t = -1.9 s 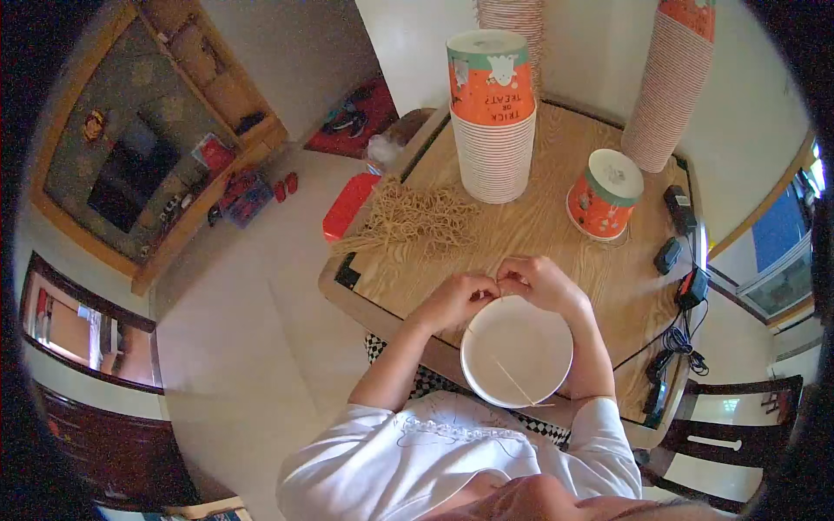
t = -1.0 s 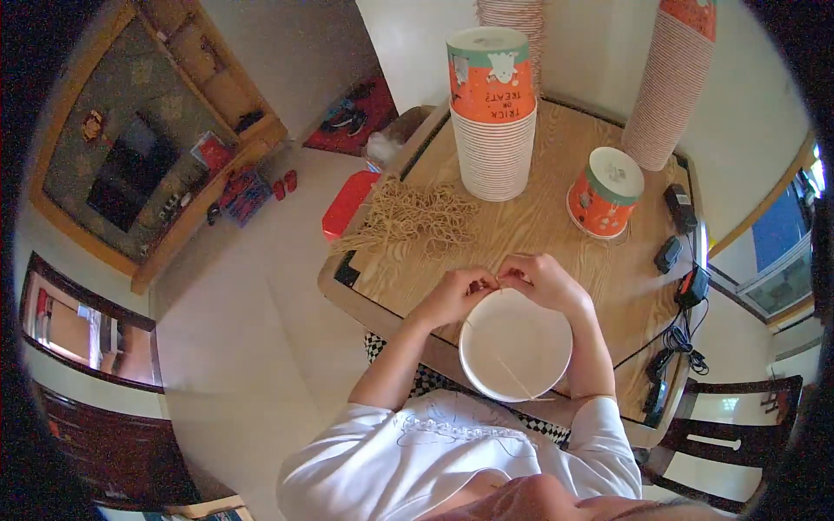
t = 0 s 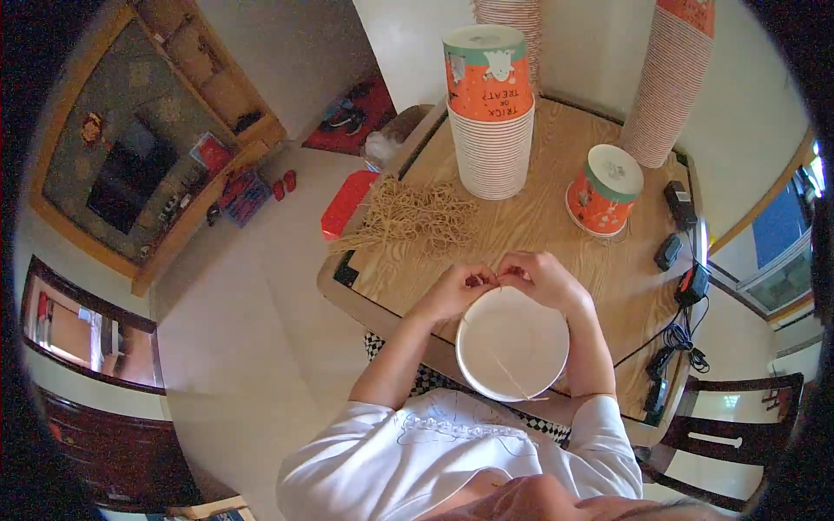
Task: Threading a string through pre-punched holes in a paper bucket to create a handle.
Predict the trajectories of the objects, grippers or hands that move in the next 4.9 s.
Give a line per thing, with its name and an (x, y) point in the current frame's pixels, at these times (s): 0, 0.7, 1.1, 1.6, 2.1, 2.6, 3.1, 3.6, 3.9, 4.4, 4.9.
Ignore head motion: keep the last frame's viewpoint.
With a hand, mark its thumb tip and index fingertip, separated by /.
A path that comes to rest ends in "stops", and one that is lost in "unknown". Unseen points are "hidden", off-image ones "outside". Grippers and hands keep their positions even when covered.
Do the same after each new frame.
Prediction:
piece of tan twine: (498, 358) (489, 348) (490, 345) (492, 344) (495, 341) (496, 340) stops
left hand: (494, 289)/(496, 285) (494, 282)/(494, 280) (491, 270)/(492, 277) (491, 271)/(494, 277) (489, 270)/(491, 273) (491, 283)/(491, 277) (488, 268)/(488, 269) (482, 262)/(484, 262) (481, 262)/(482, 261) (494, 278)/(492, 269) (492, 283)/(490, 274)

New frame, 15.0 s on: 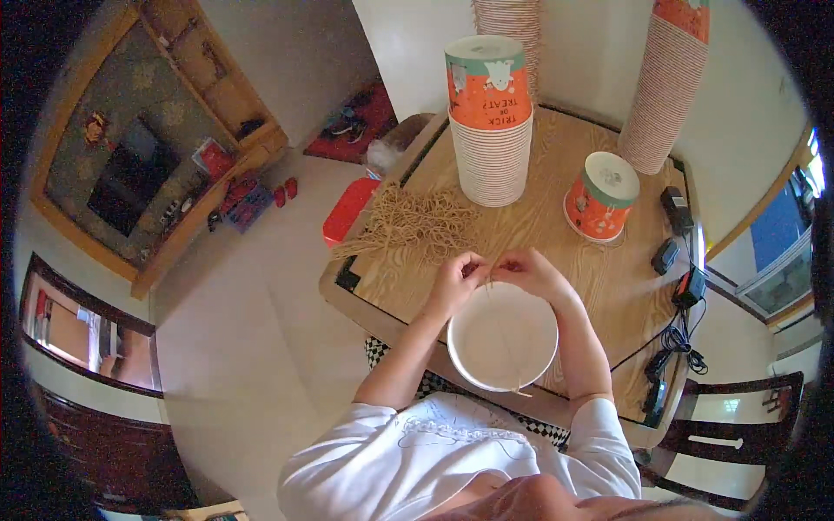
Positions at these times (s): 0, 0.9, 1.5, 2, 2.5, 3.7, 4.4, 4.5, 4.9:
orange Halloween paper bucket: (503, 336) (500, 340) (498, 334) (498, 331) (492, 339) (466, 299) (473, 335) stops
piece of tan twine: (502, 330) (499, 333) (494, 322) (498, 319) (493, 321) (441, 254) (490, 295) (490, 295) (484, 292)
left hand: (487, 267)/(485, 266) (488, 271)/(485, 270) (478, 265)/(476, 264) (476, 262)/(474, 250) (478, 264)/(473, 253) (424, 274)/(423, 269) (456, 305)/(460, 294) stops
right hand: (495, 274)/(494, 275) (493, 280)/(493, 281) (496, 275)/(497, 273) (508, 263)/(513, 256) (486, 274)/(488, 233) (522, 275)/(520, 276) (496, 284)/(496, 280) (493, 290)/(492, 289) (501, 293)/(502, 293)

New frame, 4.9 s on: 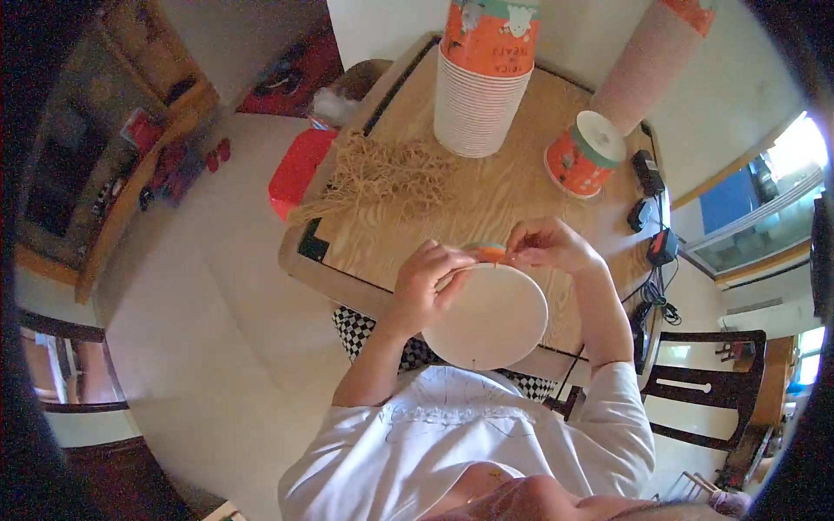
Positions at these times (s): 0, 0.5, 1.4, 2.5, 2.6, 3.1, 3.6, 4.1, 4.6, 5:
orange Halloween paper bucket: (485, 309) (482, 302) (515, 230) (605, 121) (603, 124) (594, 137) (593, 141) stops
piece of tan twine: (495, 257) (486, 250) (534, 246) hidden hidden hidden hidden hidden hidden hidden
left hand: (466, 272)/(470, 263) (457, 263)/(458, 255) (476, 265)/(477, 244) (458, 262)/(457, 257) stops
right hand: (513, 257)/(512, 256) (512, 254)/(509, 252) (569, 220)/(563, 185) (637, 140)/(635, 115) (631, 144)/(630, 119) (618, 154)/(617, 133) (616, 160)/(614, 140) (615, 162)/(614, 142) stops

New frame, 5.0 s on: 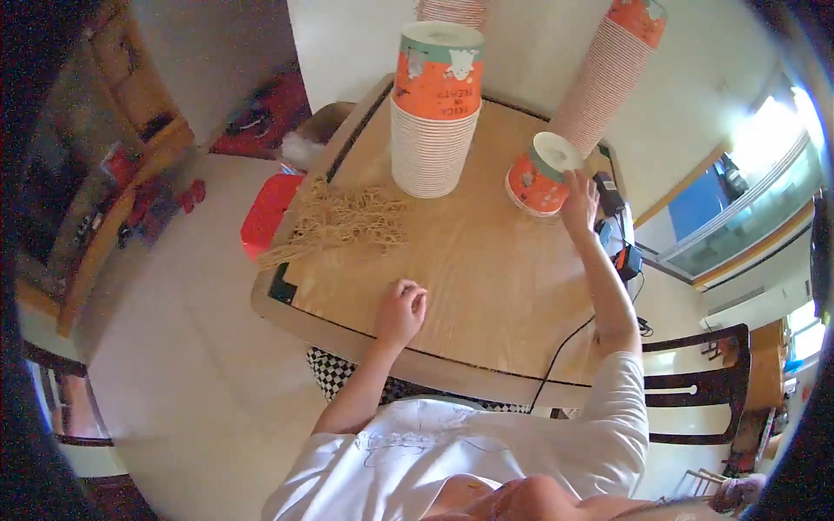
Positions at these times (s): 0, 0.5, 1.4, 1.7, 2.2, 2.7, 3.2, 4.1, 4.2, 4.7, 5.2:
orange Halloween paper bucket: (439, 72) (429, 73) (433, 29) (441, 12) (421, 294) (472, 313) stops
piece of tan twine: hidden hidden hidden hidden hidden hidden hidden (435, 273) (419, 297) (407, 370) (465, 358)
left hand: (423, 298)/(422, 294) (423, 298)/(420, 295) (427, 296)/(424, 293) (421, 291)/(415, 283) (373, 297)/(371, 281) (396, 239)/(392, 235) (393, 183)/(391, 187) (434, 276)/(423, 273) (404, 303)/(398, 298) (356, 375)/(353, 368) (465, 373)/(469, 352)
right hand: (569, 192)/(569, 169) (461, 62)/(465, 45) (477, 7)/outside (551, 44)/(553, 32) (469, 257)/(463, 254) (492, 228)/(493, 222) (485, 228)/(485, 230) (452, 277)/(440, 246) (451, 307)/(439, 303) (495, 370)/(492, 365) (479, 374)/(478, 365)

